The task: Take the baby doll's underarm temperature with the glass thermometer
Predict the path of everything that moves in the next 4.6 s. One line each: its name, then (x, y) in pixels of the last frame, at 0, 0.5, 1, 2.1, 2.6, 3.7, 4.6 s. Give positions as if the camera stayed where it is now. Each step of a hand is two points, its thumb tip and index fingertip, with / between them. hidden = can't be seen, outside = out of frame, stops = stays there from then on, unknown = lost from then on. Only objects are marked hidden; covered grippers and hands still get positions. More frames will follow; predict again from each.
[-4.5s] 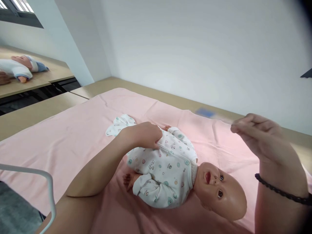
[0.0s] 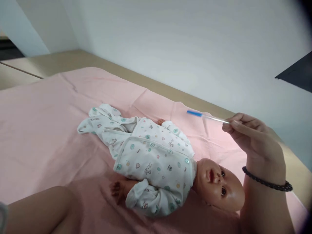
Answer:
glass thermometer with blue tip: (209, 117) (220, 114) (239, 115) (287, 120) (276, 118) (194, 130) (188, 131)
right hand: (242, 123)/(242, 121) (243, 122)/(244, 120) (255, 121)/(248, 120) (261, 128)/(258, 127) (250, 129)/(254, 123) (200, 132)/(201, 132) (192, 129)/(193, 132)

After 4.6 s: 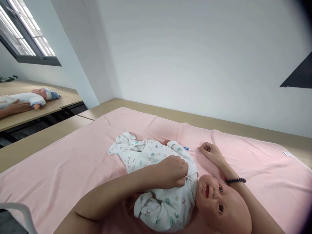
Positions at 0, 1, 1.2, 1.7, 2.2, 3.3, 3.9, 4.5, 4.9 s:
white patterned baby shirt: (166, 189) (164, 191) (163, 188) (169, 182) (167, 181) (163, 181) stops
left hand: (184, 180)/(182, 179) (183, 172)/(183, 174) (190, 168)/(188, 169) (191, 163)/(190, 165) (183, 167)/(185, 170) (166, 168)/(169, 169) (171, 161)/(172, 166) (172, 158)/(169, 166) (172, 163)/(170, 165)
right hand: (198, 148)/(201, 151) (199, 149)/(201, 151) (196, 161)/(196, 162) (196, 169)/(199, 171) (194, 163)/(194, 167) (193, 166)/(194, 171) (196, 172)/(194, 175) stops

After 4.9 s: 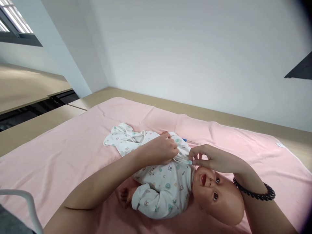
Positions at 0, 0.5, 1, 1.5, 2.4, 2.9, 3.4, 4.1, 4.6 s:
left hand: (170, 153)/(168, 156) (169, 154)/(168, 157) (168, 152)/(166, 158) (164, 151)/(163, 158) (155, 154)/(154, 155) (154, 151)/(154, 152) (153, 148)/(156, 155) (157, 149)/(156, 154) (149, 166)/(148, 170)

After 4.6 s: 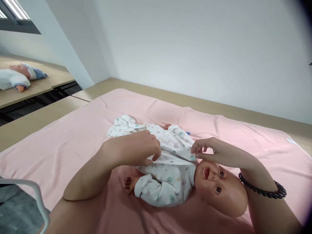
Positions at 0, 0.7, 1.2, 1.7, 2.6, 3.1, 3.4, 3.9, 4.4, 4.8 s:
glass thermometer with blue tip: (194, 135) (194, 135) (194, 135) (194, 135) (194, 135) (194, 135) (194, 135) (201, 130) (194, 144) (187, 143)
white patterned baby shirt: (166, 165) (165, 165) (166, 163) (166, 167) (167, 169) (162, 172) stops
left hand: (150, 158)/(150, 162) (147, 134)/(146, 141) (156, 128)/(156, 127) (149, 152)/(146, 158) (148, 169)/(152, 170) unknown
right hand: (196, 155)/(193, 157) (198, 173)/(188, 167) (200, 151)/(195, 135) (198, 191)/(196, 188) (214, 221)/(184, 184) (217, 149)/(205, 142) (203, 138)/(202, 138) (215, 133)/(218, 135) (207, 147)/(214, 149) (195, 147)/(197, 149)

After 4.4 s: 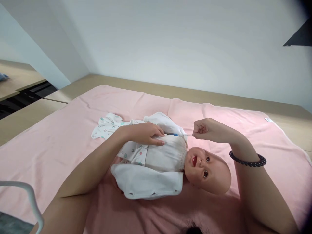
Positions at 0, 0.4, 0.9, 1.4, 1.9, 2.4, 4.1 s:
glass thermometer with blue tip: (181, 135) (174, 135) (176, 136) hidden hidden hidden hidden
white patterned baby shirt: (152, 166) (152, 166) (152, 166) (152, 166) (152, 167) (152, 167) (155, 156)
left hand: (165, 143)/(165, 144) (164, 144)/(168, 143) (163, 143)/(169, 140) (155, 120)/(153, 115) (152, 116)/(147, 108) (157, 115)/(156, 117) unknown
right hand: (195, 136)/(201, 136) (183, 137)/(185, 139) (183, 138)/(180, 139) (181, 129)/(178, 131) (183, 128)/(183, 125) (181, 130)/(179, 127) (168, 185)/(166, 190)

